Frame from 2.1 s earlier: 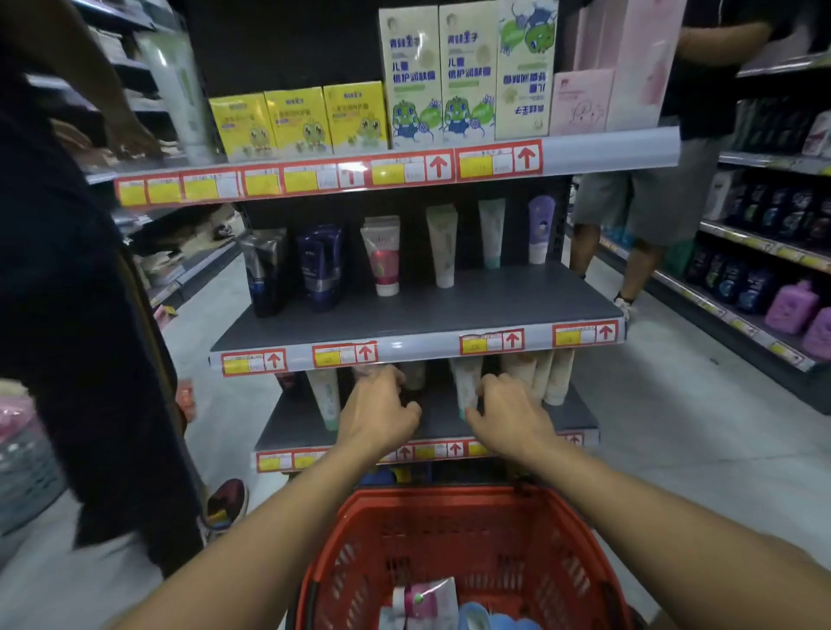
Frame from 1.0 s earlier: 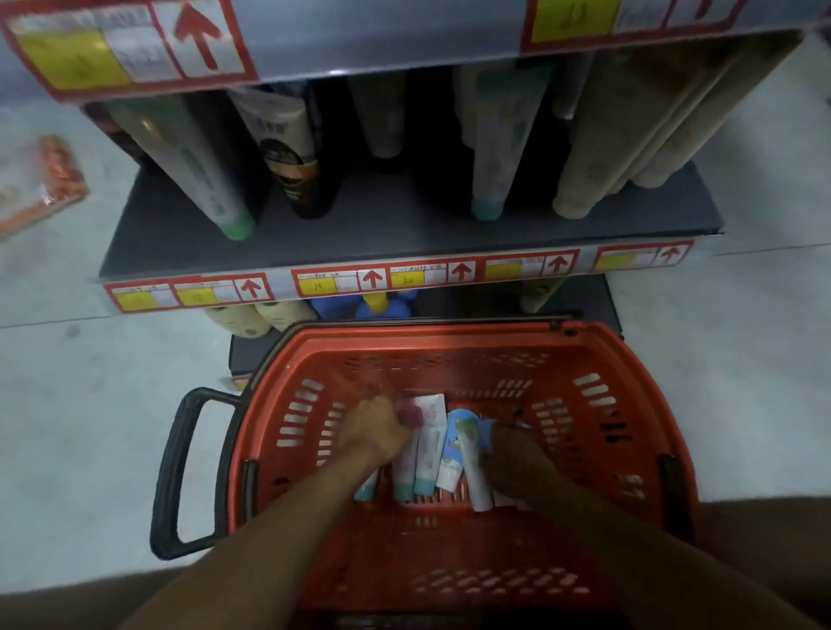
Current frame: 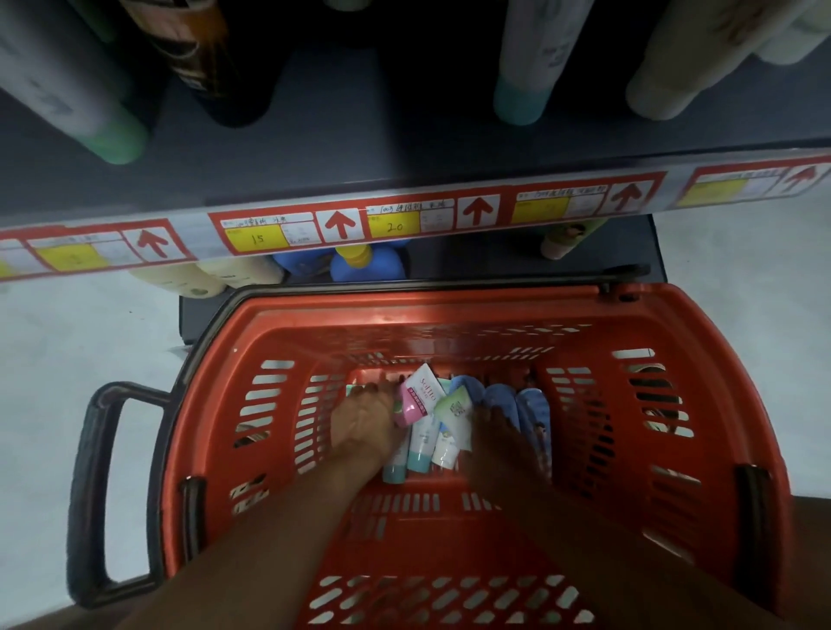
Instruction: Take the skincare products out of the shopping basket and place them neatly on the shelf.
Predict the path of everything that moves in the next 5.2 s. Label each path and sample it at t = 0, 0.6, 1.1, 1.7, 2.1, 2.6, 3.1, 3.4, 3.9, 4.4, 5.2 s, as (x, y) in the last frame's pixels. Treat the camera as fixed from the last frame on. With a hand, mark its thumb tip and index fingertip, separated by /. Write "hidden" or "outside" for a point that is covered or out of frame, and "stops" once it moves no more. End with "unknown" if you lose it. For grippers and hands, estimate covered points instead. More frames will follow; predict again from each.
pink and white tube: (418, 396) (410, 399) (393, 398) hidden hidden hidden hidden hidden hidden hidden hidden
light green and white tube: (456, 417) (497, 406) (591, 447) hidden hidden hidden hidden hidden hidden hidden hidden
left hand: (407, 419)/(391, 388) (430, 436)/(381, 412) (431, 464)/(355, 424) unknown
right hand: (466, 446)/(484, 403) (483, 434)/(511, 399) (521, 468)/(580, 394) unknown

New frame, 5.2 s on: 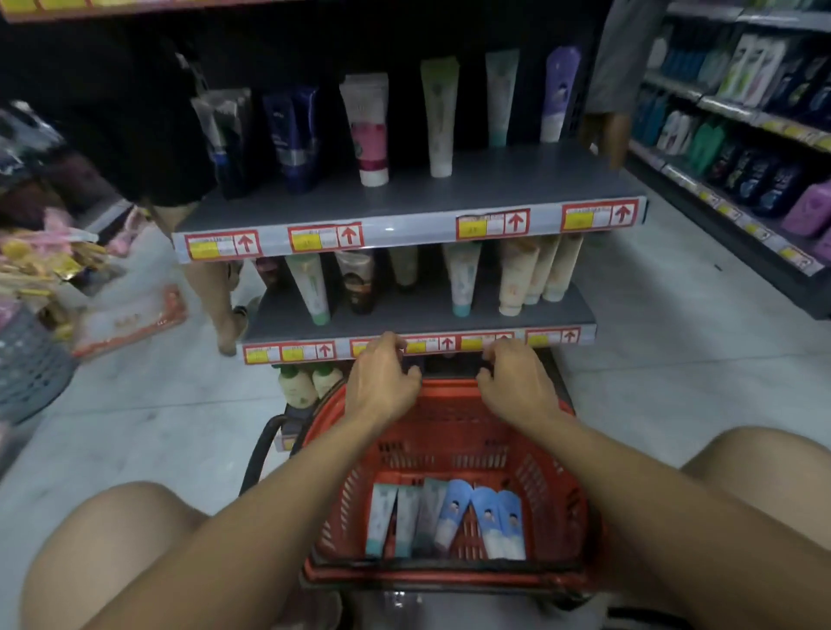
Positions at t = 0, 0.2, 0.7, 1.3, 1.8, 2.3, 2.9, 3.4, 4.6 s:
white tube with teal cap: (379, 518) (379, 518) (379, 518) (384, 495) (387, 494) (401, 454) (444, 384) (516, 259) (547, 113)
blue cartoon tube: (512, 523) (512, 523) (512, 523) (506, 502) (498, 503) (487, 465) (516, 381) (580, 241) (594, 118)
left hand: (415, 364)/(403, 346) (417, 401)/(407, 384) (407, 477)/(396, 474) (395, 514)/(377, 502) (397, 522)/(371, 499) (420, 473)/(390, 465) (461, 414)/(433, 386) (529, 294)/(492, 262) (561, 157)/(523, 136)
right hand: (485, 371)/(489, 361) (486, 414)/(494, 409) (496, 503)/(503, 499) (492, 522)/(508, 511) (493, 520)/(512, 510) (485, 491)/(500, 473) (503, 411)/(527, 393) (552, 275)/(593, 250) (565, 164)/(605, 142)

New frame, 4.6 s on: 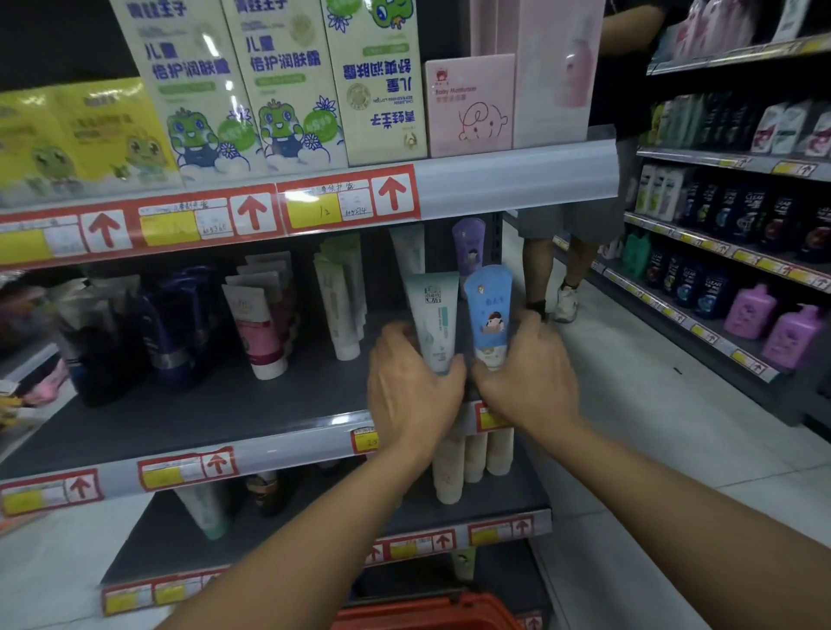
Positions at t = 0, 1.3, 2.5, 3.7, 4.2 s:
white tube with teal cap: (434, 320) (413, 269) stops
blue cartoon tube: (490, 314) (470, 260) stops
left hand: (462, 354)/(417, 334) (432, 303)/(402, 299) (428, 354)/(406, 318) (315, 620)/(302, 594) outside
right hand: (470, 357)/(510, 329) (460, 303)/(485, 293) (458, 356)/(482, 340) outside/(398, 614) outside

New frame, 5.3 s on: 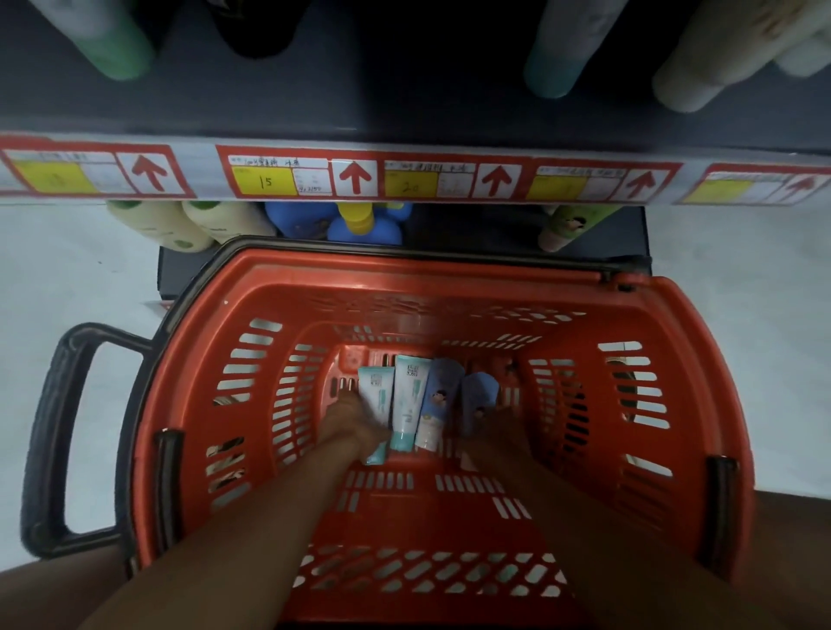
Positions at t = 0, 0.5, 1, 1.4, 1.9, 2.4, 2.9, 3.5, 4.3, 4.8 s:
white tube with teal cap: (375, 405) (412, 378) (575, 420) hidden hidden hidden hidden hidden hidden hidden
blue cartoon tube: (478, 405) (513, 390) (771, 380) hidden hidden hidden hidden hidden hidden hidden
left hand: (388, 432)/(357, 404) (440, 424)/(389, 379) (561, 450)/(493, 377) unknown
right hand: (459, 439)/(474, 430) (489, 428)/(509, 407) (652, 443)/(717, 395) unknown

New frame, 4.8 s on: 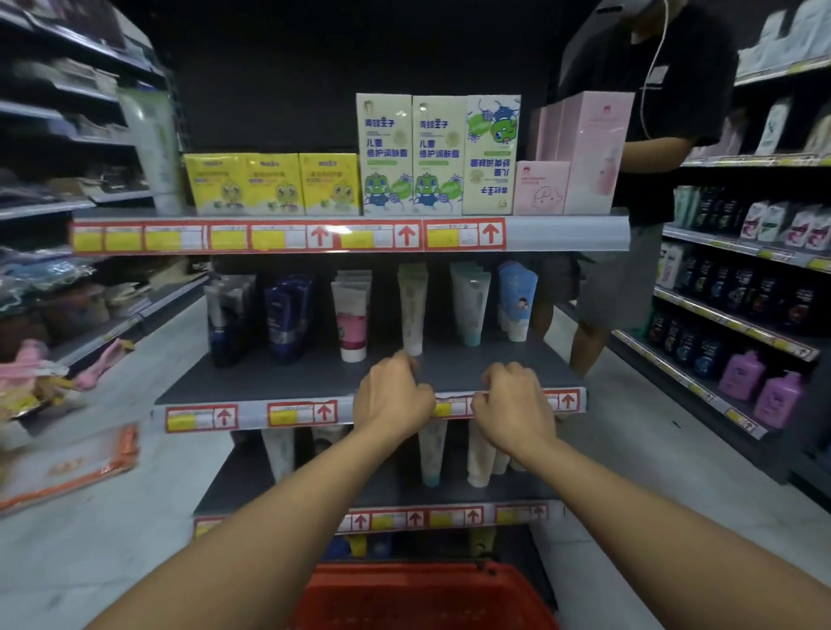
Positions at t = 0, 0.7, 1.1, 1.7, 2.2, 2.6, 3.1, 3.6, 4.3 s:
white tube with teal cap: outside outside outside outside outside outside (426, 544) (490, 400) (484, 326)
blue cartoon tube: outside outside outside outside outside outside (475, 528) (544, 370) (542, 325)
left hand: (420, 382)/(416, 364) (366, 554)/(368, 551) outside outside outside outside (437, 586)/(416, 564) (498, 436)/(476, 411) (489, 351)/(471, 333)
right hand: (482, 389)/(487, 383) (417, 580)/(420, 571) outside outside outside outside (461, 572)/(484, 550) (523, 408)/(554, 387) (526, 359)/(548, 341)

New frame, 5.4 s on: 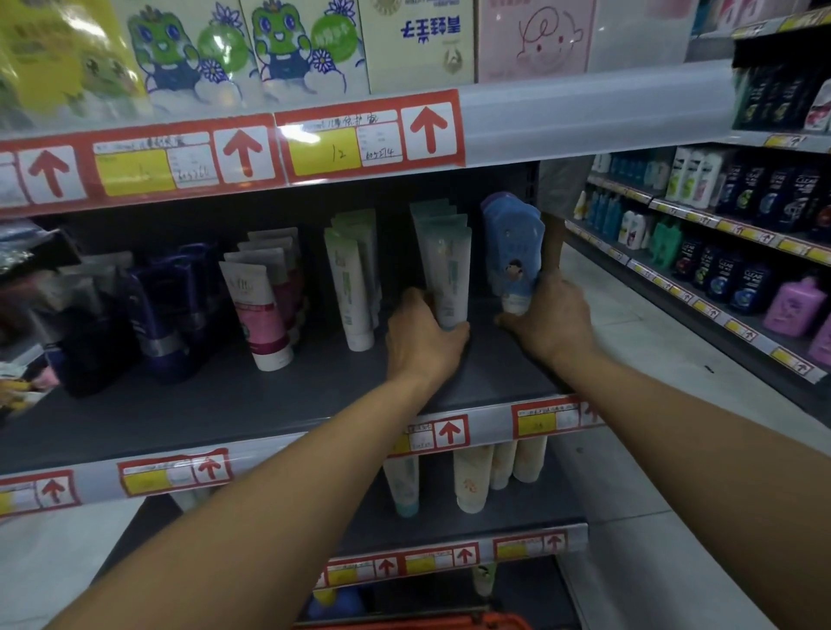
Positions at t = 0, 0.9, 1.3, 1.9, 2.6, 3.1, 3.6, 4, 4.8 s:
silver and navy tube: (70, 340) (70, 340) (70, 340) (70, 340) (54, 319) (56, 331) (62, 335) (58, 335) (5, 335)
dark blue Nivea tube: (161, 326) (161, 326) (161, 326) (161, 326) (154, 316) (158, 321) (165, 320) (167, 320) (112, 328)
left hand: (465, 323)/(429, 297) (400, 354)/(381, 328) (264, 381)/(243, 365) (49, 414)/(25, 395) (77, 380)/(25, 347) (84, 375)/(49, 361) (96, 368)/(49, 359) (94, 366)/(48, 357) (61, 382)/(32, 354)
right hand: (495, 320)/(535, 283) (530, 297)/(546, 284) (410, 322)/(431, 308) (155, 388)/(182, 369) (127, 382)/(199, 340) (141, 374)/(199, 343) (159, 370)/(202, 346) (161, 367)/(205, 343) (151, 358)/(172, 347)

